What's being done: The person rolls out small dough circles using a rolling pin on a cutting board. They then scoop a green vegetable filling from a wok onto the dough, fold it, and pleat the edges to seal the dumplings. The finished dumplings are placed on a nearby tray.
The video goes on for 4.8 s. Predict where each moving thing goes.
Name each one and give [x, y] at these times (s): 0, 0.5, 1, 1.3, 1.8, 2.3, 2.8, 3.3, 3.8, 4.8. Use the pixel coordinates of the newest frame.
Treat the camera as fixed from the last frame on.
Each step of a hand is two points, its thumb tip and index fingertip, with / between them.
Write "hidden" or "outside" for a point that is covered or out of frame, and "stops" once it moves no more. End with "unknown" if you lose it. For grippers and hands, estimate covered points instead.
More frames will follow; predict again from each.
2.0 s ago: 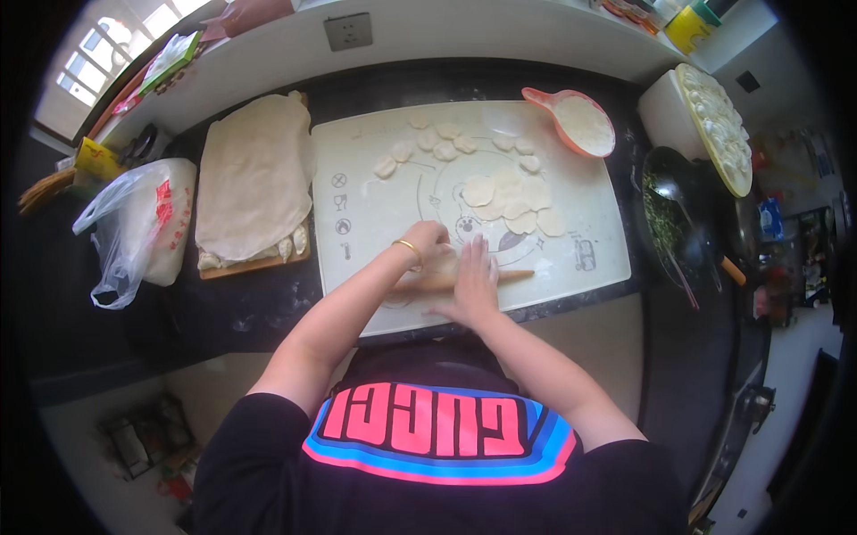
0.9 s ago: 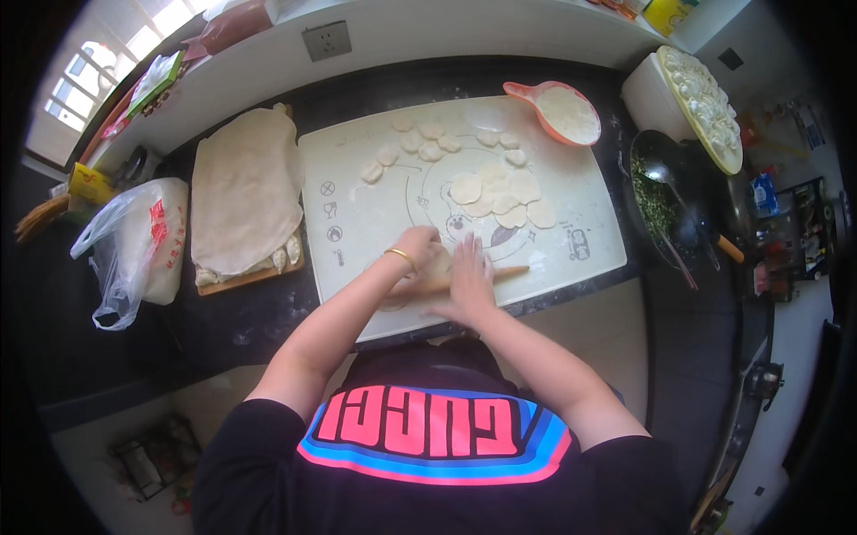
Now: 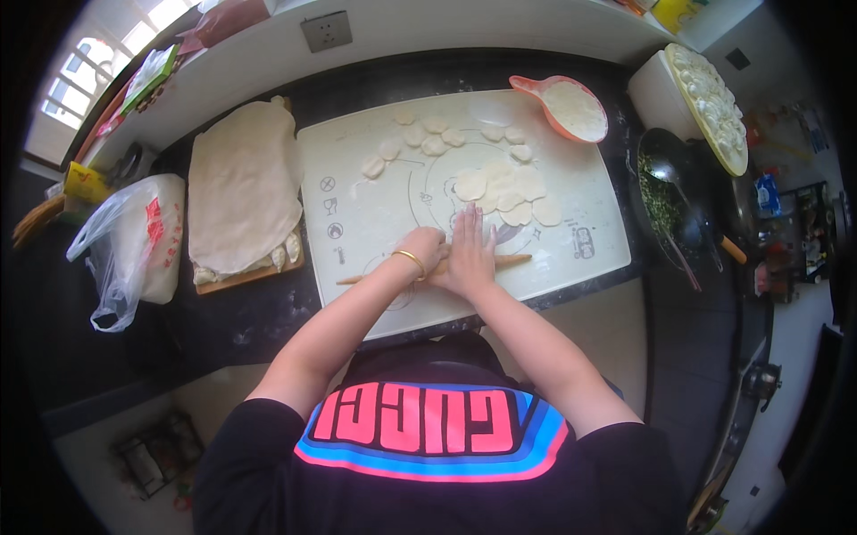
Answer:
wooden rolling pin: [435, 270] [443, 283] [446, 291] [440, 275] [441, 277] [434, 277] [433, 285] [438, 292] [443, 299] [447, 294]
right hand: [423, 277]/[467, 210] [429, 300]/[469, 234] [432, 316]/[471, 247] [429, 276]/[471, 213] [430, 278]/[475, 216] [424, 287]/[467, 220] [418, 291]/[459, 226] [423, 305]/[470, 239] [430, 323]/[472, 254] [436, 318]/[472, 244]

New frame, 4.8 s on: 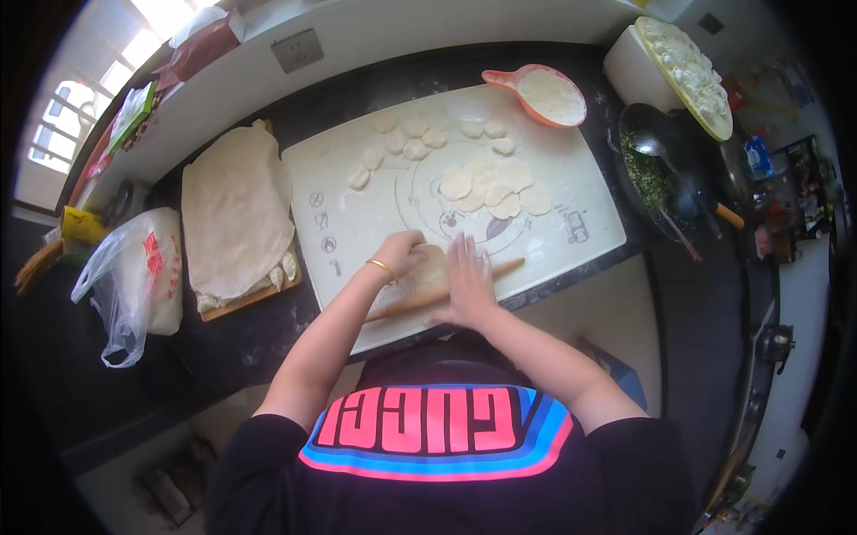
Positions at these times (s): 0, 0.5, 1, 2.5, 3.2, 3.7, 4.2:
round dough wrapper: [426, 263] [438, 232] [438, 169] stops
round dough wrapper: [359, 178] [359, 178] [367, 195] [428, 270] stops
left hand: [422, 256]/[421, 246] [436, 227]/[430, 214] [383, 233]/[369, 200] [425, 274]/[421, 270] [431, 268]/[425, 266] [429, 270]/[424, 269] [437, 261]/[430, 259]

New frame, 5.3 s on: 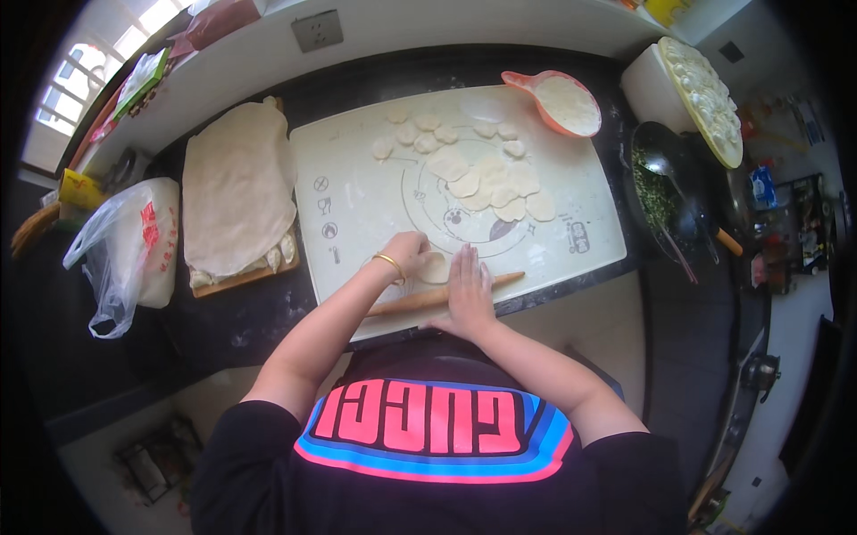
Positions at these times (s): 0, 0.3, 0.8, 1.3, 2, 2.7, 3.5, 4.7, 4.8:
wooden rolling pin: [438, 297] [430, 278] [422, 270] [419, 270] [427, 294] [422, 280] [416, 264] [632, 214] [632, 214]
round dough wrapper: [431, 267] hidden hidden hidden [419, 269] [426, 265] [380, 222] [456, 267] [548, 246]
left hand: [432, 256]/[424, 254] [435, 256]/[430, 254] [430, 246]/[426, 244] [431, 252]/[424, 249] [422, 254]/[416, 250] [424, 265]/[422, 258] [374, 217]/[373, 211] [451, 258]/[453, 250] [541, 234]/[544, 226]
right hand: [426, 319]/[461, 249] [414, 286]/[456, 218] [411, 271]/[452, 205] [405, 267]/[450, 205] [414, 319]/[447, 247] unknown

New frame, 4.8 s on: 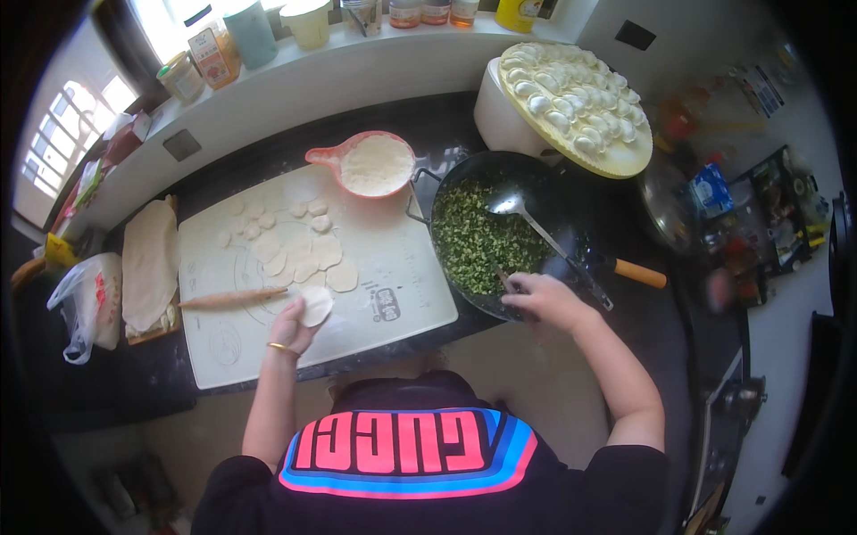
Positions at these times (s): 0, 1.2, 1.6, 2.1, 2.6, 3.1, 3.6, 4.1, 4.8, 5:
round dough wrapper: [313, 306] [571, 255] [578, 249] [577, 253] [590, 235] [616, 225] [600, 221] [597, 225] [620, 227] [622, 229]
pair of dark brown chopsticks: [513, 289] [645, 256] [646, 249] [638, 248] [636, 249] [661, 254] [647, 255] [639, 250] [662, 261] [679, 239]
left hand: [300, 296]/[314, 289] [572, 250]/[570, 241] [571, 232]/[577, 232] [578, 247]/[571, 238] [587, 216]/[589, 220] [601, 195]/[619, 210] [584, 191]/[600, 207] [578, 198]/[596, 211] [604, 198]/[624, 214] [607, 200]/[624, 216]
right hand: [525, 303]/[509, 300] [653, 247]/[648, 246] [656, 240]/[652, 240] [650, 240]/[645, 239] [656, 243]/[650, 244] [680, 262]/[682, 257] [658, 243]/[652, 244] [659, 243]/[653, 245] [683, 272]/[686, 267] [704, 237]/[697, 235]

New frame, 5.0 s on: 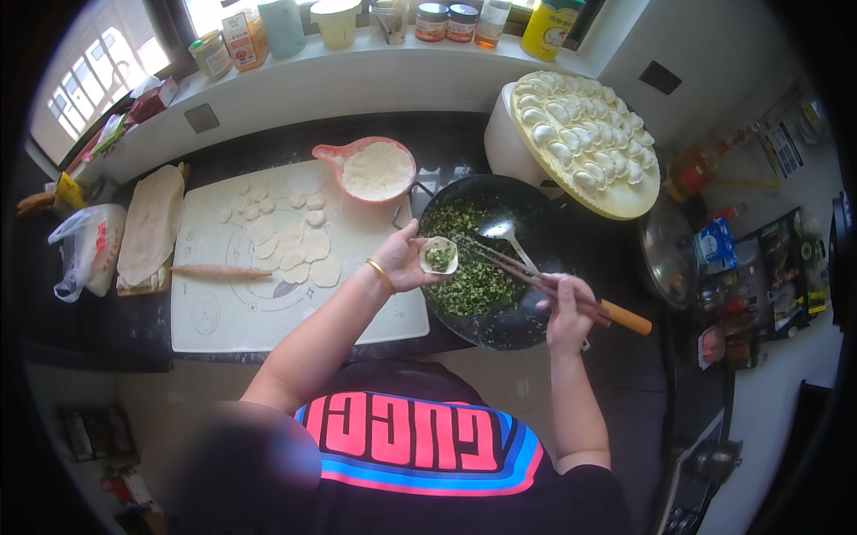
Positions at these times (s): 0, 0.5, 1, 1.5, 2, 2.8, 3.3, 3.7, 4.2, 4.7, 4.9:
round dough wrapper: [439, 257] [444, 265] [452, 269] [457, 274] [456, 285] [501, 327] [516, 318] [518, 309] [475, 279] [497, 282] [512, 285]
pair of dark brown chopsticks: [536, 280] [522, 273] [517, 279] [516, 277] [493, 334] stops
left hand: [414, 218]/[450, 241] [424, 222]/[459, 249] [432, 224]/[468, 256] [443, 229]/[475, 258] [453, 300]/[468, 269] [505, 349]/[512, 310] [527, 332]/[523, 309] [521, 317]/[522, 299] [480, 287]/[478, 271] [495, 289]/[496, 270] [508, 290]/[506, 272]
right hand: [566, 280]/[555, 276] [561, 267]/[552, 268] [559, 267]/[549, 270] [560, 268]/[550, 271] [511, 348]/[502, 339] [539, 325]/[541, 307] [524, 331]/[528, 308] [528, 314]/[530, 304] [506, 280]/[504, 273] [513, 292]/[517, 287] [525, 295]/[535, 289]

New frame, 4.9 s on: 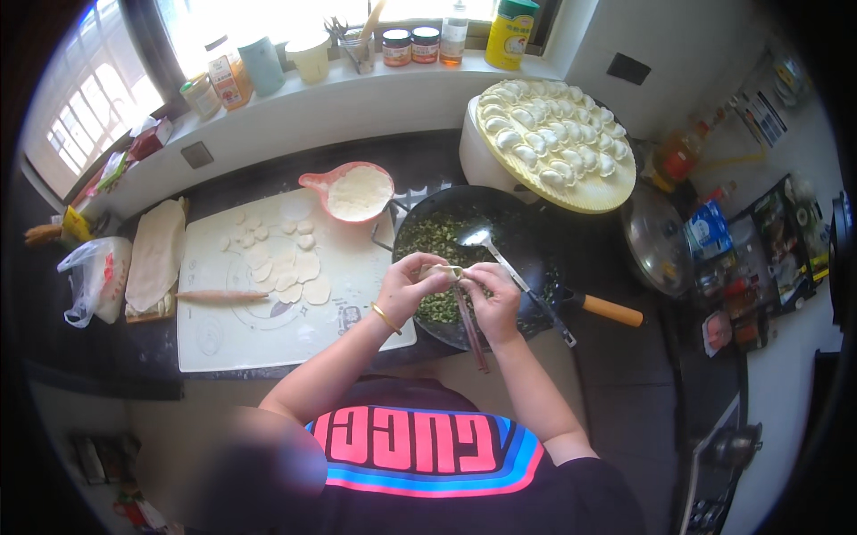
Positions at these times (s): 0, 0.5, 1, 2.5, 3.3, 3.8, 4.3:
round dough wrapper: [447, 273] [472, 268] [489, 267] [399, 245] [370, 260] [300, 268] [219, 288]
left hand: [443, 277]/[443, 263] [474, 274]/[471, 260] [491, 271]/[488, 257] [408, 263]/[406, 221] [376, 279]/[378, 234] [305, 285]/[303, 235] [225, 302]/[221, 264]
right hand: [462, 282]/[469, 275] [490, 273]/[492, 264] [512, 265]/[511, 261] [411, 242]/[413, 240] [372, 251]/[371, 245] [296, 261]/[295, 255] [216, 284]/[217, 283]

